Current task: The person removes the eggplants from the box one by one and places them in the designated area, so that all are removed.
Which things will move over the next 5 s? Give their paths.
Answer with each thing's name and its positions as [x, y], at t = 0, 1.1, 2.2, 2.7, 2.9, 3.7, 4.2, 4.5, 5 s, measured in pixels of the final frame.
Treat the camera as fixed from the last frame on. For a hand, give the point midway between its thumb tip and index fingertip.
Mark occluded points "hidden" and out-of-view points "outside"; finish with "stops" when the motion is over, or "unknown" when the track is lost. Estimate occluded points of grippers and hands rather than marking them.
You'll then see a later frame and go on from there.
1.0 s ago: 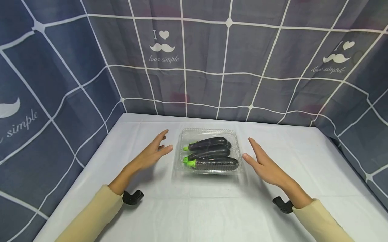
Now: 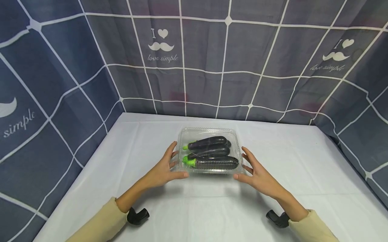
clear plastic clamshell box: [209, 151] [209, 149] [210, 149] [210, 149] [210, 149] [210, 149] [211, 147] [210, 142] [209, 143]

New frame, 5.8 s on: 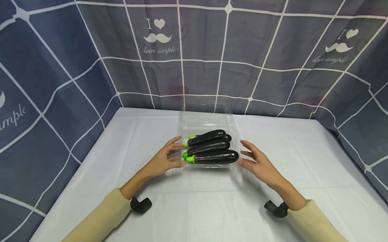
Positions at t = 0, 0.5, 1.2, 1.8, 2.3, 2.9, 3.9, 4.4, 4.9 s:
dark purple eggplant with green stem: [207, 136] [207, 136] [207, 136] [206, 136] [206, 136] [206, 138] [206, 130] [211, 129] [217, 127]
right hand: [239, 151] [235, 140] [214, 132] [208, 134] [208, 133] [208, 135] [211, 132] [216, 131] [220, 131]

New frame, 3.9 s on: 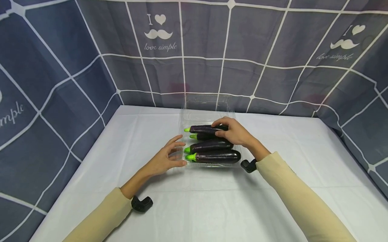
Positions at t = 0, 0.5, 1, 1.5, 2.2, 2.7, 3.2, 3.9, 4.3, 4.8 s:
dark purple eggplant with green stem: [207, 129] [213, 127] [219, 126] [226, 127] [238, 131] [245, 134] [251, 136] [253, 143] [254, 149] [252, 152]
right hand: [213, 130] [218, 130] [222, 129] [229, 131] [237, 134] [244, 135] [248, 138] [251, 146] [251, 150] [248, 153]

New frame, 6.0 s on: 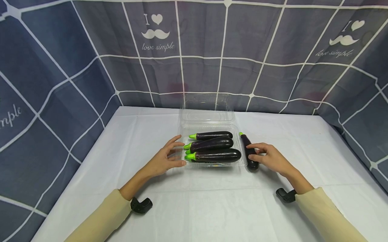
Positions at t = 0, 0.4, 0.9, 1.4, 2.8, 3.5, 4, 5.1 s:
right hand: [248, 152] [252, 152] [253, 151] [256, 149] [244, 146] [229, 143] [221, 142] [210, 144]

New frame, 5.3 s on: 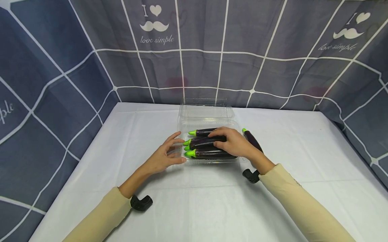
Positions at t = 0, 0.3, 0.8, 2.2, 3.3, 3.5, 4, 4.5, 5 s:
dark purple eggplant with green stem: [210, 141] [210, 142] [210, 141] [221, 127] [240, 129] [241, 130] [246, 133] [250, 134] [255, 137]
right hand: [210, 141] [211, 140] [210, 140] [225, 134] [239, 135] [239, 136] [245, 136] [248, 138] [253, 141]

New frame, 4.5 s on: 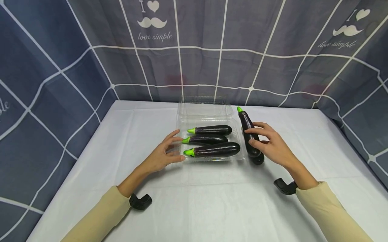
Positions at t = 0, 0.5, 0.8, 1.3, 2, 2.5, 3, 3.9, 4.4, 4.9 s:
dark purple eggplant with green stem: [249, 132] [254, 135] [257, 136] [264, 140] [266, 144] [265, 145] stops
right hand: [247, 136] [252, 139] [255, 139] [262, 142] [265, 145] [264, 145] [264, 144] [264, 144] [263, 141] [262, 139]

